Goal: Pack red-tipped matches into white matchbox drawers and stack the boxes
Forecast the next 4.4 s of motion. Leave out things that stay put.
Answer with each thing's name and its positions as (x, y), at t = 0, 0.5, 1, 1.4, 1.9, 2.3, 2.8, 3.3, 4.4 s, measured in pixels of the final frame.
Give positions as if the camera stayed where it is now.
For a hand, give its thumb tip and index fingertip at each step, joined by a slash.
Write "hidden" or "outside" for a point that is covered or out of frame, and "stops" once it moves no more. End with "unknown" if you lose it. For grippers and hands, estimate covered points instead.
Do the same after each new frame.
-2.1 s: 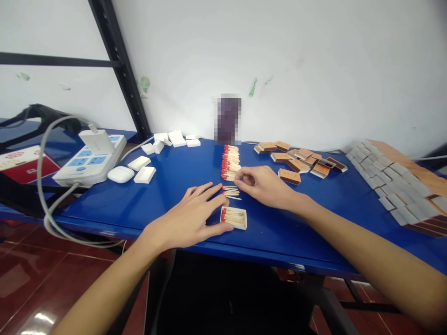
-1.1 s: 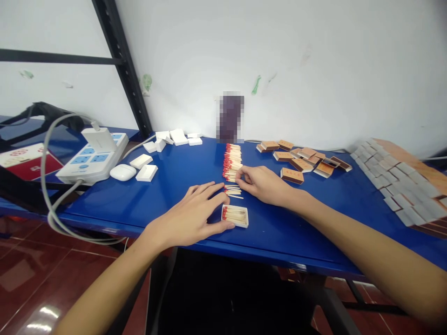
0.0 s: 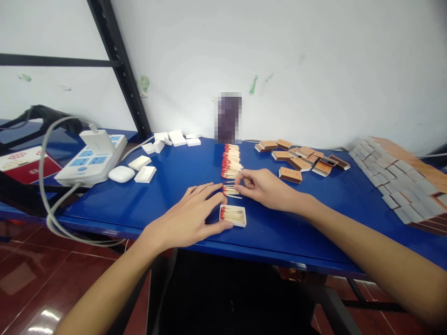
small bunch of red-tipped matches: (231, 190) (231, 191) (231, 193) (230, 195) (232, 196) (234, 195) (235, 195) (235, 193) (228, 208)
right hand: (236, 186)/(238, 189) (236, 183)/(229, 184) (231, 194)/(230, 194) (232, 195)/(230, 196) (232, 195)/(229, 199) (234, 195)/(230, 200) (239, 197)/(233, 200) (238, 198)/(233, 200) (233, 213)/(234, 214)

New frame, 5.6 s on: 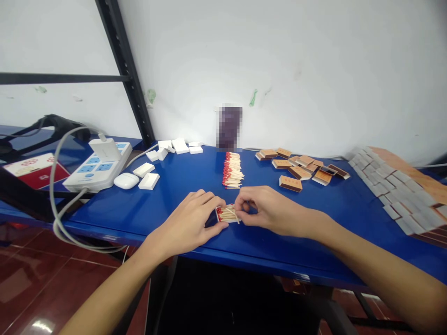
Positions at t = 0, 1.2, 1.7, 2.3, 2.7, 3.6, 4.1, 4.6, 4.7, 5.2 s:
small bunch of red-tipped matches: (228, 212) (226, 213) (223, 221) (222, 220) (223, 220) hidden hidden hidden hidden hidden
right hand: (240, 213)/(243, 216) (236, 220)/(234, 225) (254, 214)/(254, 215) (241, 210)/(244, 214) (231, 227)/(231, 222) (229, 220)/(224, 224) (236, 206)/(235, 209) (237, 190)/(237, 192) (237, 190)/(236, 190) (238, 194)/(237, 196)

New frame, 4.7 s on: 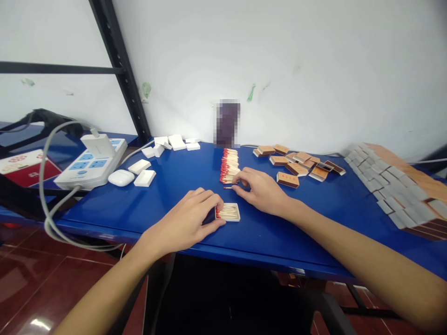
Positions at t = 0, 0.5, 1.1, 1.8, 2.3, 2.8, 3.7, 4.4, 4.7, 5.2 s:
right hand: (235, 186)/(234, 186) (236, 190)/(235, 192) (235, 185)/(230, 183) (234, 190)/(232, 192) (235, 185)/(233, 191) (235, 186)/(229, 189) (239, 189)/(233, 192) (236, 192)/(233, 194) (234, 194)/(233, 192) (232, 196)/(233, 199)

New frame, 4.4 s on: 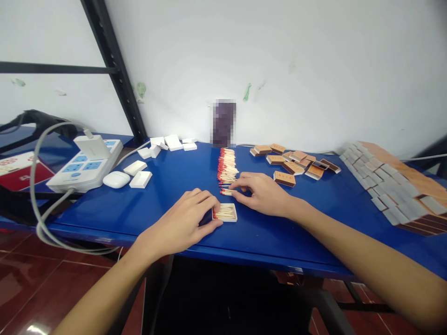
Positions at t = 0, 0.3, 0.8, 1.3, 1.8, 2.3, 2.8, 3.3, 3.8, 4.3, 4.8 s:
small bunch of red-tipped matches: (227, 192) (228, 192) (227, 196) (228, 198) (229, 195) (224, 204) (225, 207) (223, 210) hidden hidden hidden
left hand: (221, 220)/(216, 218) (221, 220)/(217, 218) (221, 220)/(217, 218) (222, 220)/(217, 218) (220, 218)/(218, 210) (220, 218)/(219, 211) (220, 218)/(220, 211) (221, 218)/(224, 211) (222, 219)/(223, 212) (222, 219)/(218, 217) (221, 218)/(220, 219)
right hand: (233, 192)/(230, 194) (231, 194)/(230, 193) (229, 196)/(231, 199) (233, 199)/(237, 202) (234, 196)/(237, 200) (228, 212)/(230, 215) (227, 209)/(229, 215) (226, 208)/(229, 213) (236, 195)/(238, 197) stops

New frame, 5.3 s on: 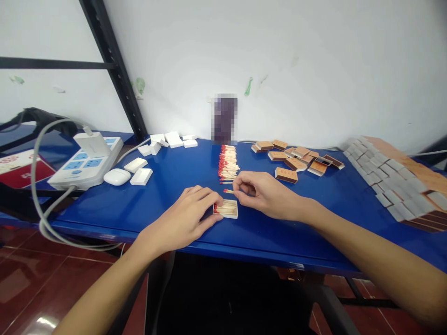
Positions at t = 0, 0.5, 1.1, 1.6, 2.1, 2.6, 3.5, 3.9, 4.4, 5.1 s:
orange matchbox sleeve: (286, 175) (286, 175) (267, 191) (245, 207) (244, 204) (223, 214) (425, 245) (440, 229) outside outside
empty white matchbox drawer: (141, 176) (141, 176) (141, 176) (141, 176) (141, 176) (141, 176) (141, 176) (141, 176) (141, 176) (180, 188)
orange matchbox sleeve: (317, 167) (317, 167) (317, 167) (317, 167) (317, 167) (317, 167) (317, 167) (317, 167) (317, 167) (293, 178)
red-tipped match: (230, 192) (226, 203) hidden hidden hidden hidden hidden hidden hidden hidden
left hand: (222, 214)/(222, 211) (222, 216)/(222, 205) (223, 216)/(224, 205) (223, 216)/(224, 207) (222, 215)/(226, 208) (230, 240)/(233, 190) (219, 225)/(226, 195) (212, 216)/(221, 199) (191, 191)/(189, 178) (183, 206)/(190, 189)
right hand: (237, 195)/(241, 198) (237, 195)/(239, 197) (277, 199)/(275, 191) (253, 215)/(250, 204) (256, 212)/(249, 203) (237, 221)/(228, 214) (406, 251)/(389, 234) (443, 240)/(418, 231) (334, 186)/(322, 173) (275, 195)/(260, 188)

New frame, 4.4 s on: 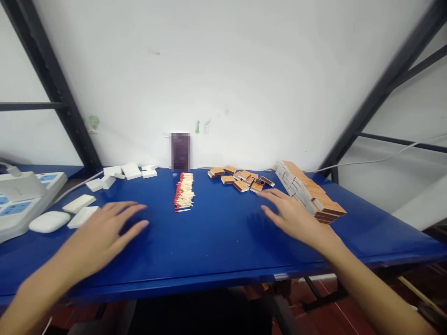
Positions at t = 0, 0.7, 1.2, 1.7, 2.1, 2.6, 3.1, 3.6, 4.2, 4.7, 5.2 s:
empty white matchbox drawer: (83, 217) (132, 225) (168, 251) (168, 247) (175, 249) stops
orange matchbox sleeve: (257, 186) (237, 201) (238, 205) stops
small bunch of red-tipped matches: (183, 209) (183, 209) (184, 211) (183, 211) (185, 226) stops
left hand: (145, 227)/(146, 212) (137, 245)/(147, 224) (165, 262)/(181, 243) (168, 258)/(170, 239) (176, 260)/(176, 245) (183, 261)/(176, 238) (180, 260)/(180, 230) (181, 262)/(179, 225) (180, 264)/(181, 228) stops
right hand: (267, 205)/(259, 194) (224, 219)/(213, 214) (190, 211)/(186, 211) (187, 213)/(186, 214) (188, 224)/(189, 226) (193, 212)/(193, 217) (191, 229)/(186, 233) (190, 231)/(185, 233) (192, 227)/(193, 232) (191, 225)/(189, 226) (194, 221)/(186, 220)

